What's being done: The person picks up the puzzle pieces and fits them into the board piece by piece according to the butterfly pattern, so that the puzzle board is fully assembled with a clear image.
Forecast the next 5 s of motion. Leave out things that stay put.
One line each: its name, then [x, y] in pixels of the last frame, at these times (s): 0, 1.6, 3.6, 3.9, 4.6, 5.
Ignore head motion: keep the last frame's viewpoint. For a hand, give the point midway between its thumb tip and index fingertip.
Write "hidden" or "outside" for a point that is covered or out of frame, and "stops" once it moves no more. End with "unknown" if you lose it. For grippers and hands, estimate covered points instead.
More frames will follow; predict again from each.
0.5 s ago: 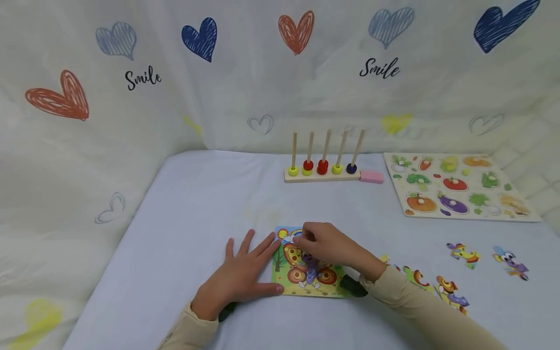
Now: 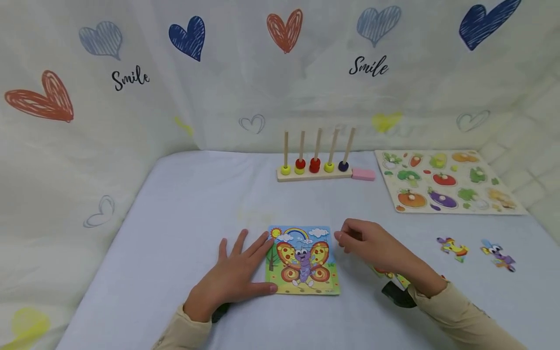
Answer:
purple butterfly face puzzle piece: [499, 256] [499, 256] hidden hidden hidden [444, 248]
right hand: [345, 242] [491, 241] unknown

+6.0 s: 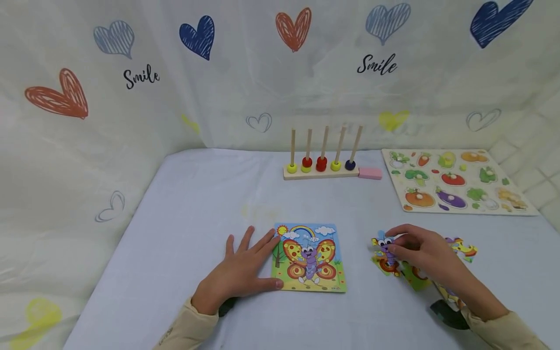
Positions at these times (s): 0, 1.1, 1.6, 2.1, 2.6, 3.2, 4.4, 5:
purple butterfly face puzzle piece: [387, 247] [342, 249] [328, 253] [312, 254] stops
right hand: [394, 243] [354, 244] [335, 248] [319, 250] [316, 250] [313, 249] [408, 227] [455, 230]

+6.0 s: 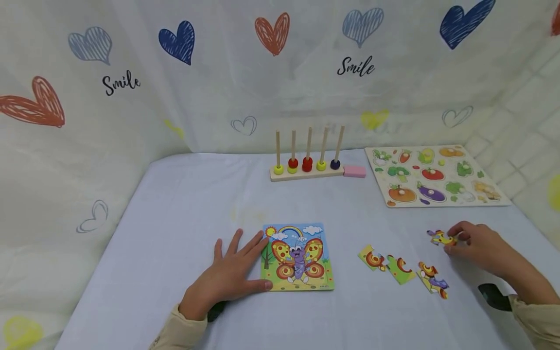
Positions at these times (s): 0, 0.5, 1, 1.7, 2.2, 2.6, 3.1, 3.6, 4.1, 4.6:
yellow spotted wing puzzle piece: [443, 238] [443, 236] [426, 234] [393, 234] [367, 235] [347, 238] [327, 246] [314, 248] stops
right hand: [458, 243] [458, 241] [440, 234] [405, 232] [379, 232] [359, 236] [338, 242] [324, 245] stops

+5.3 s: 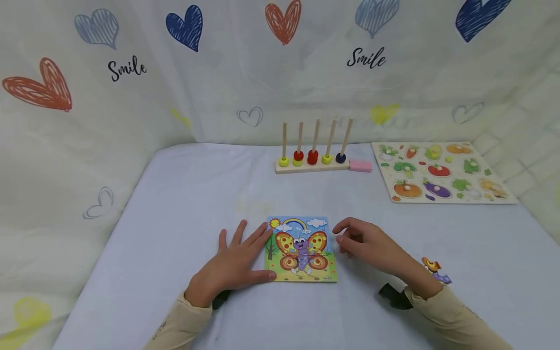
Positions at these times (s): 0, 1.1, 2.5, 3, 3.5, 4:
green corner puzzle piece with red arc: hidden [403, 263] [360, 256] [330, 257] [302, 258] [281, 259]
right hand: [342, 238] [408, 261] [368, 252] [337, 250] [311, 250] [291, 253]

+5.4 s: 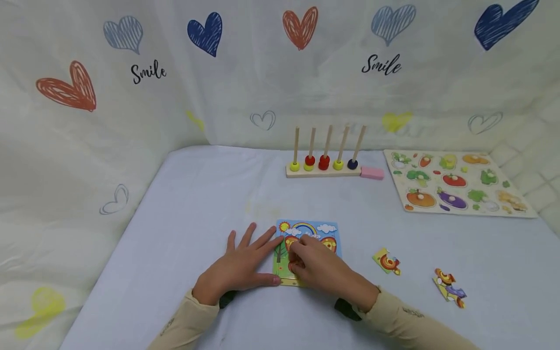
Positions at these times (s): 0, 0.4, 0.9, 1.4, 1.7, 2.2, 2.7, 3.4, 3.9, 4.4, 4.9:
purple butterfly body puzzle piece: [450, 288] [450, 288] [450, 288] [450, 288] [450, 288] [450, 288] [450, 288] [449, 283] [439, 278] [413, 272] [391, 268]
right hand: [299, 268] [294, 275] [299, 271] [351, 246] [386, 241] [431, 247] [458, 265] [453, 286] [442, 275] [417, 269] [399, 267]

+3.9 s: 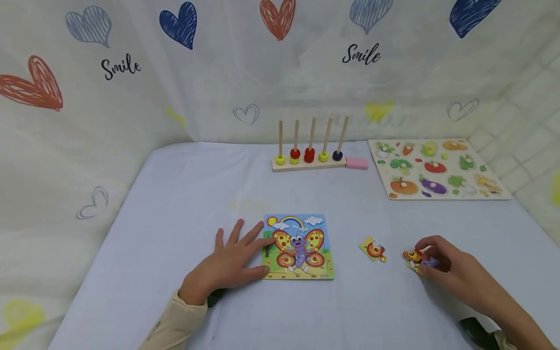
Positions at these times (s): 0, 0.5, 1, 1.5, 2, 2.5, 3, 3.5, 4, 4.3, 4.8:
purple butterfly body puzzle piece: [422, 262] [397, 258] [376, 255] [349, 259] [325, 259] [305, 258] [298, 258] stops
right hand: [425, 259] [401, 255] [384, 254] [361, 254] [341, 254] [322, 253] [311, 253] [309, 260] [308, 262] [313, 255] [347, 239]

